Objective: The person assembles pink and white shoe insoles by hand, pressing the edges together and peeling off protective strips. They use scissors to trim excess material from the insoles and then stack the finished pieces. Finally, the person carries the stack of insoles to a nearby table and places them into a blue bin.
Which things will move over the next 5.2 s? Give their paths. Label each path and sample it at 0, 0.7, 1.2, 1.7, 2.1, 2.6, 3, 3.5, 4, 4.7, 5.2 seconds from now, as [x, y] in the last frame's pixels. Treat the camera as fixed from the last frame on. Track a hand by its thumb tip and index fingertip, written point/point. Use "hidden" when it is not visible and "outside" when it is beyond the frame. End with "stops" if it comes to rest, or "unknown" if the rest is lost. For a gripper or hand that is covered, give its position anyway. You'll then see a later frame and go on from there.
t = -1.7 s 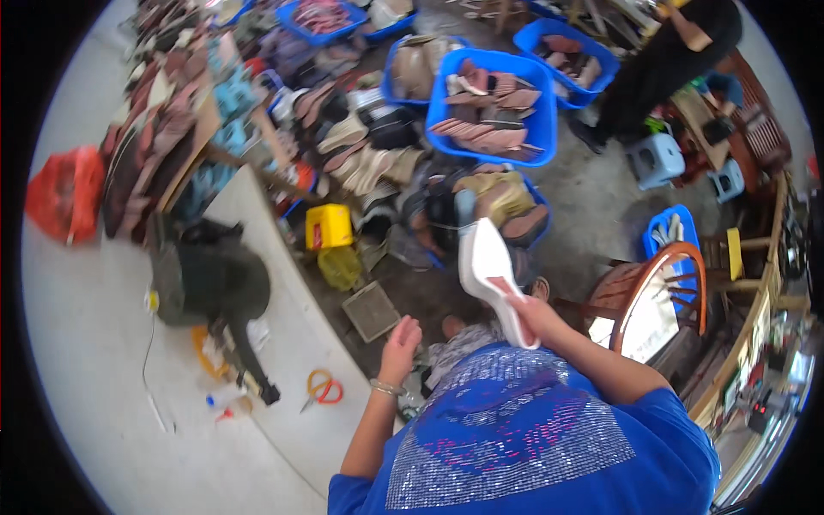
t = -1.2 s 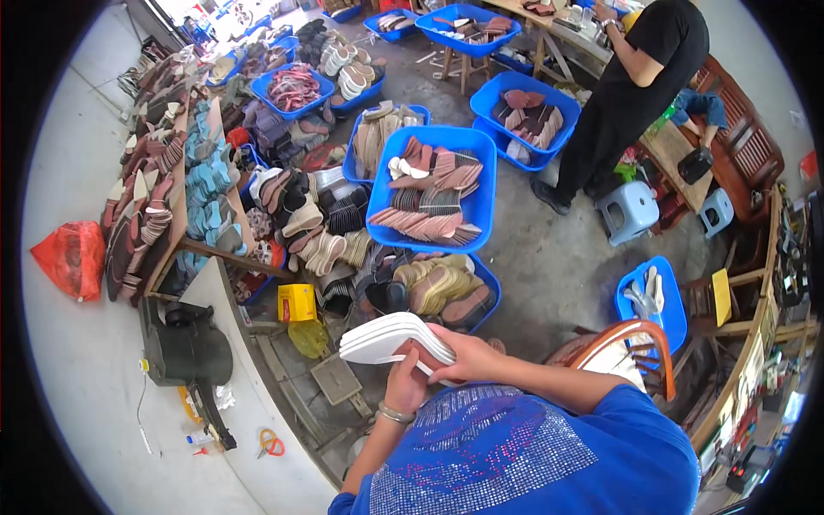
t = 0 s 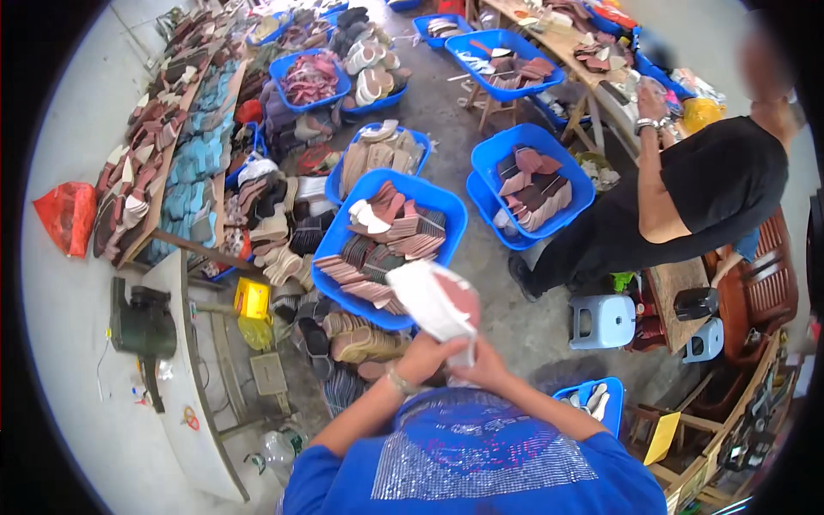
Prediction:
stack of white and pink insoles: [438, 305] [538, 247] [538, 185] [563, 146] [554, 104] [480, 37] [454, 12] outside outside outside outside
left hand: [462, 344]/[457, 315] [537, 222]/[539, 203] [536, 135]/[534, 135] [558, 97]/[557, 94] [548, 71]/[546, 63] [464, 21]/[465, 13] outside outside outside outside outside
right hand: [444, 372]/[457, 333] [516, 286]/[521, 253] [526, 233]/[535, 204] [563, 183]/[578, 166] [561, 139]/[574, 121] [511, 51]/[510, 39] [482, 23]/[481, 9] [479, 14]/outside [479, 0]/[476, 2] outside outside

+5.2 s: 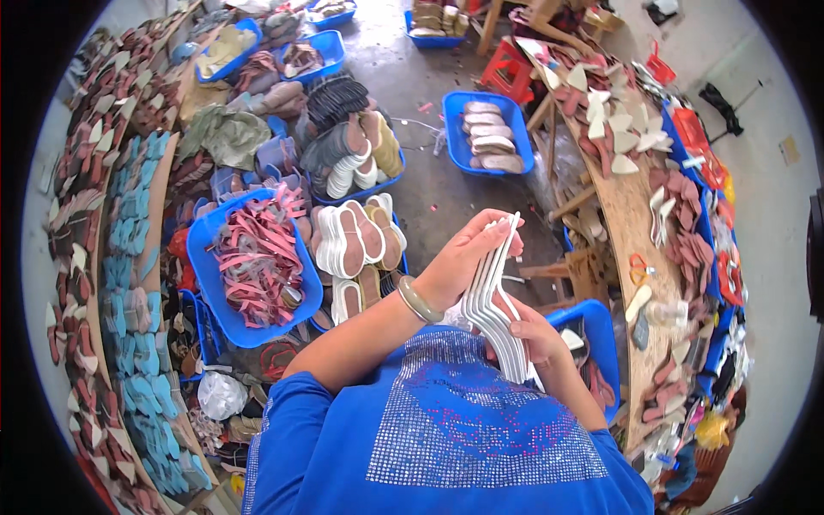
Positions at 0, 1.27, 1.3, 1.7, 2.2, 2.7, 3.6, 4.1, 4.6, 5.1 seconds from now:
stack of white and pink insoles: [493, 301] [634, 164] [636, 166] [647, 157] [638, 154] [637, 152] [659, 166] [653, 157] stops
left hand: [502, 225]/[517, 224] [639, 137]/[634, 133] [641, 139]/[637, 136] [655, 134]/[656, 145] [655, 142]/[658, 155] [659, 139]/[659, 146] [663, 168]/[657, 189] [654, 158]/[655, 177] [658, 163]/[657, 181] [654, 165]/[652, 179]
right hand: [515, 328]/[480, 295] [631, 183]/[634, 173] [633, 185]/[638, 176] [638, 172]/[651, 172] [624, 160]/[641, 172] [619, 160]/[633, 175] [644, 288]/[642, 289] [642, 294]/[641, 298] [640, 294]/[638, 297] [659, 258]/[663, 258]

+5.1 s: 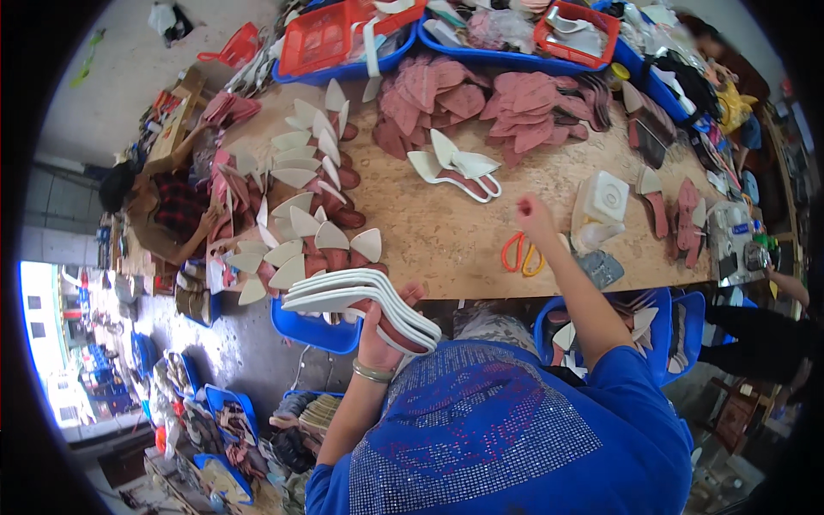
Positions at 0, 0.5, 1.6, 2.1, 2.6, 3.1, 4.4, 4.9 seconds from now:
stack of white and pink insoles: [363, 300] [391, 337] [315, 385] [280, 381] [251, 391] [289, 380] [651, 360] [657, 265]
thin rubber band: hidden hidden hidden [361, 313] [362, 374] [359, 351] hidden hidden
left hand: [372, 301]/[396, 281] [395, 319]/[402, 294] [358, 350]/[357, 326] [286, 327]/[313, 320] [295, 324]/[307, 298] [312, 326]/[323, 307] outside outside
right hand: [517, 212]/[519, 204] [426, 316]/[415, 298] [370, 345]/[360, 327] [398, 327]/[394, 325] [393, 388]/[363, 363] [378, 382]/[358, 348] [620, 320]/[610, 317] [640, 275]/[639, 271]

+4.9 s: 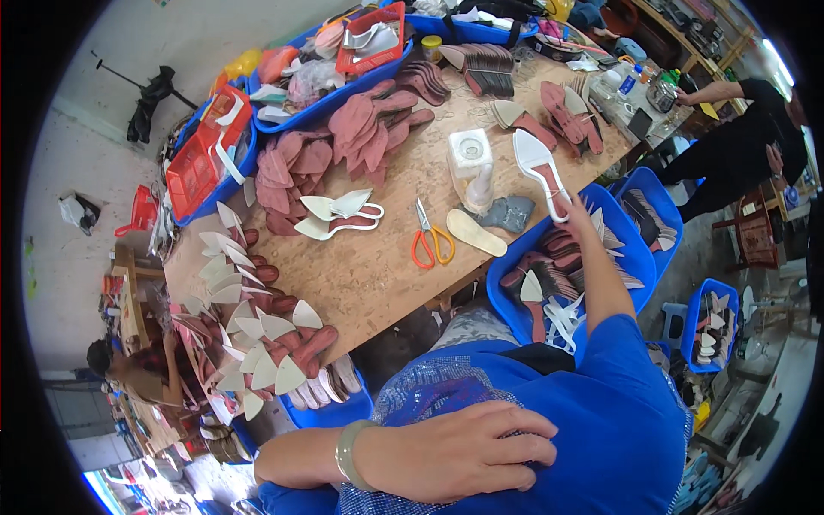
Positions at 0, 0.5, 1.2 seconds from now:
stack of white and pink insoles: [542, 174] [532, 183] [404, 206]
left hand: [502, 489]/[526, 478] [521, 466]/[528, 448] [490, 424]/[481, 412]
right hand: [561, 194]/[562, 192] [565, 185]/[581, 175] [372, 236]/[358, 222]

